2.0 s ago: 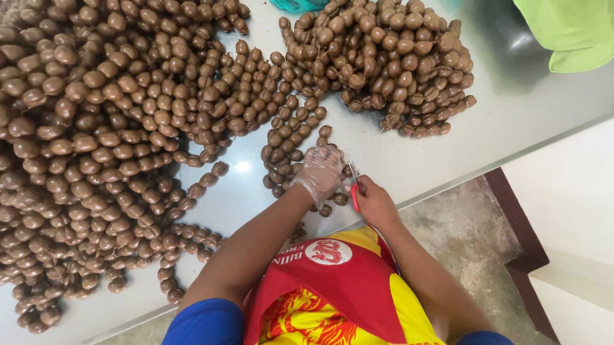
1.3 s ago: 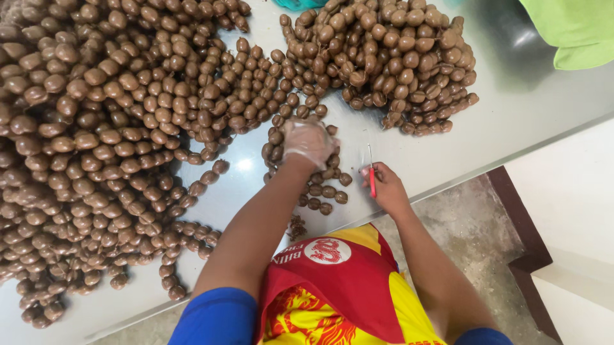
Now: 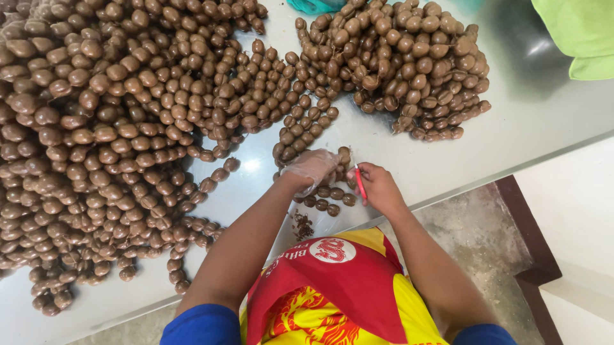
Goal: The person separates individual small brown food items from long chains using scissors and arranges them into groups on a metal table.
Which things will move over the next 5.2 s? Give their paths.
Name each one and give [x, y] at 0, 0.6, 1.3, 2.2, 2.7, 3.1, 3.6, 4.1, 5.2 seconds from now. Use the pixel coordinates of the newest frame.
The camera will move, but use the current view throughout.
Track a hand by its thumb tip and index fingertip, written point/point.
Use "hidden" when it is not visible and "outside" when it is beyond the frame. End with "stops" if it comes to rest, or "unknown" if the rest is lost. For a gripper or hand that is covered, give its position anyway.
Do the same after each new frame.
red-handled scissors: [359, 177] [376, 177] [360, 181] [372, 183] [397, 183] [376, 170] [356, 165] [356, 165] [385, 171]
left hand: [342, 157]/[335, 172] [350, 160]/[325, 162] [349, 167]/[349, 156] [358, 169]/[349, 165] [331, 142]/[330, 127] [337, 155]/[342, 139] [339, 157]/[345, 141] [342, 157]/[345, 142] [330, 132]/[326, 111]
right hand: [350, 175]/[351, 177] [368, 172]/[367, 176] [350, 181]/[359, 175] [369, 175]/[359, 180] [389, 178]/[388, 182] [368, 169]/[370, 166] [348, 168]/[359, 163] [348, 168]/[362, 157] [377, 168]/[382, 169]

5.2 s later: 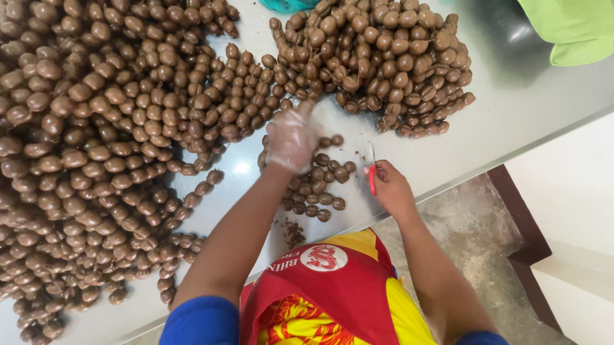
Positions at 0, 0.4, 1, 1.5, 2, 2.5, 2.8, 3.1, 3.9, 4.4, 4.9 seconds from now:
red-handled scissors: [372, 172] [360, 168] [345, 170] [387, 173] [347, 166] [339, 163] [388, 171] [408, 182] [404, 184] [404, 184] [413, 182]
left hand: [313, 138]/[308, 116] [314, 140]/[310, 134] [331, 157]/[325, 148] [296, 125]/[286, 106] [307, 150]/[309, 135] [315, 144]/[308, 135] [277, 128]/[273, 121] [264, 178]/[284, 170] [263, 190]/[284, 185] [268, 184]/[282, 175] [290, 179]/[292, 170]
right hand: [364, 170]/[369, 169] [353, 168]/[357, 164] [337, 171]/[342, 164] [378, 165]/[374, 170] [338, 166]/[342, 161] [330, 161]/[333, 158] [377, 165]/[376, 166] [400, 178]/[403, 170] [398, 179]/[405, 169] [398, 177]/[405, 170] [407, 176]/[414, 168]

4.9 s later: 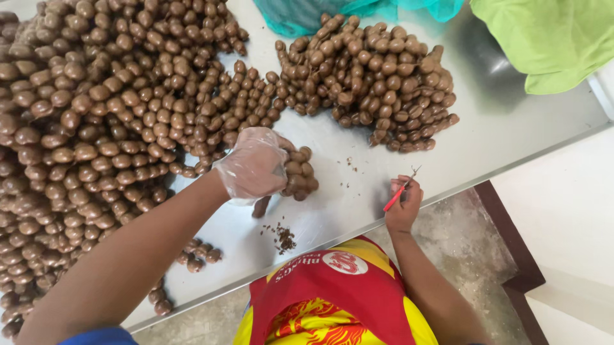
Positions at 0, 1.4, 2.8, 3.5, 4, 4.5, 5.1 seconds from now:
red-handled scissors: [400, 191] [459, 163] [457, 163] [457, 165] [474, 160] [465, 235] [430, 272]
bunch of brown sausage chains: [295, 172] [381, 130] [368, 148] stops
left hand: [283, 175]/[285, 168] [361, 126]/[353, 126] [354, 199]/[349, 206] [319, 228]/[318, 228] [241, 177]/[239, 167] [203, 143]/[205, 135] [217, 140]/[214, 120]
right hand: [395, 184]/[401, 178] [452, 158]/[458, 152] [451, 156]/[457, 150] [451, 158]/[456, 152] [472, 152]/[475, 148] [469, 224]/[469, 223] [432, 258]/[434, 258]

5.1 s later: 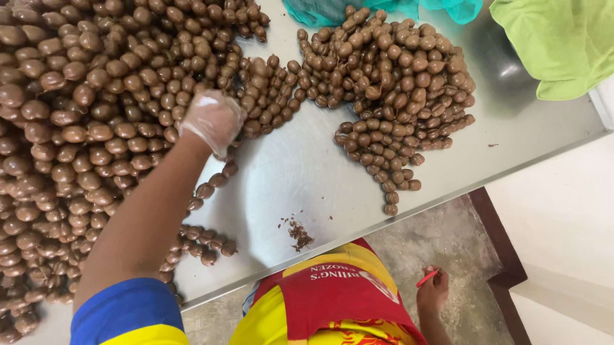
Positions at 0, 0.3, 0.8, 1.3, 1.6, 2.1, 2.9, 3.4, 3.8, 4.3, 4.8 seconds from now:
red-handled scissors: [429, 276] [424, 279] [424, 279] [422, 257] [420, 266] [417, 270] [419, 272] [429, 270] [452, 236] [404, 237] [376, 256]
bunch of brown sausage chains: [251, 99] [248, 100] [241, 102] [247, 107] [244, 109] [244, 101] [229, 85] [255, 91] [326, 175] [307, 209] [310, 201]
left hand: [225, 138]/[223, 116] [232, 124]/[225, 126] [222, 122]/[220, 124] [217, 147]/[222, 132] [224, 135]/[221, 121] [226, 147]/[224, 132] [211, 88]/[205, 84] [259, 85]/[265, 91] [321, 166]/[330, 171] [267, 216]/[264, 211] [299, 277]/[319, 237]
right hand: [431, 263]/[432, 263] [427, 264]/[429, 263] [426, 266]/[427, 266] [420, 247]/[422, 245] [419, 252]/[421, 251] [417, 257]/[419, 256] [420, 258]/[423, 257] [433, 258]/[433, 257] [452, 227]/[452, 222] [400, 230]/[396, 220] [366, 254]/[365, 244]

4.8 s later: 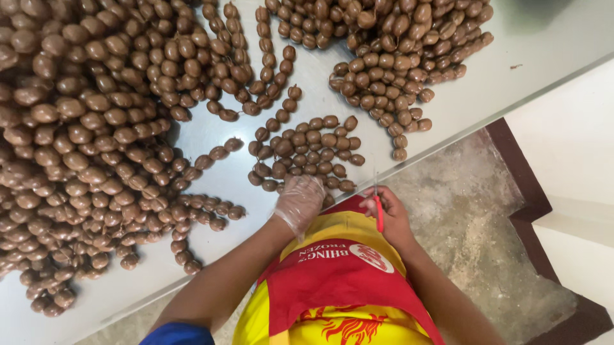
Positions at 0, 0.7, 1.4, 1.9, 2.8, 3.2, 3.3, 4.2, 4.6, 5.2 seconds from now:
red-handled scissors: [378, 204] [345, 206] [358, 205] [348, 202] [362, 197] [346, 196] [346, 197] [371, 187] [361, 185] [372, 189]
left hand: [302, 233]/[318, 193] [330, 200]/[325, 185] [340, 188]/[338, 176] [341, 192]/[338, 183] [324, 185]/[329, 165] [338, 185]/[333, 173] [337, 185]/[334, 174] [348, 168]/[350, 155] [357, 168]/[353, 156] [347, 154]/[348, 142]
right hand: [368, 203]/[366, 194] [342, 209]/[342, 201] [351, 204]/[355, 203] [344, 204]/[356, 199] [354, 190]/[353, 191] [339, 194]/[352, 192] [338, 196]/[351, 194] [366, 183]/[369, 183] [357, 182]/[365, 180] [366, 182]/[366, 187]

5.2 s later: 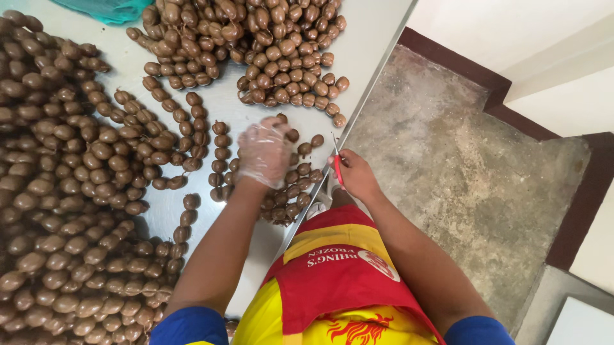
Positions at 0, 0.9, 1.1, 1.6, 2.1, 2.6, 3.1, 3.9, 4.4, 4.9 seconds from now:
red-handled scissors: [337, 162] [309, 166] [308, 165] [317, 166] [325, 163] [331, 164] [331, 154] [321, 152] [331, 148] [300, 152]
left hand: [293, 147]/[289, 135] [298, 156]/[293, 142] [293, 158]/[291, 143] [298, 166]/[298, 147] [298, 160]/[299, 144] [297, 161]/[299, 145] [285, 139]/[277, 140] [304, 149]/[304, 141] [262, 125]/[258, 132] [262, 143]/[255, 143]
right hand: [328, 159]/[332, 163] [299, 169]/[307, 161] [299, 171]/[305, 163] [308, 166]/[308, 169] [320, 158]/[313, 165] [335, 153]/[319, 163] [322, 151]/[323, 154] [317, 154]/[328, 149] [322, 146]/[327, 147] [292, 155]/[300, 149]

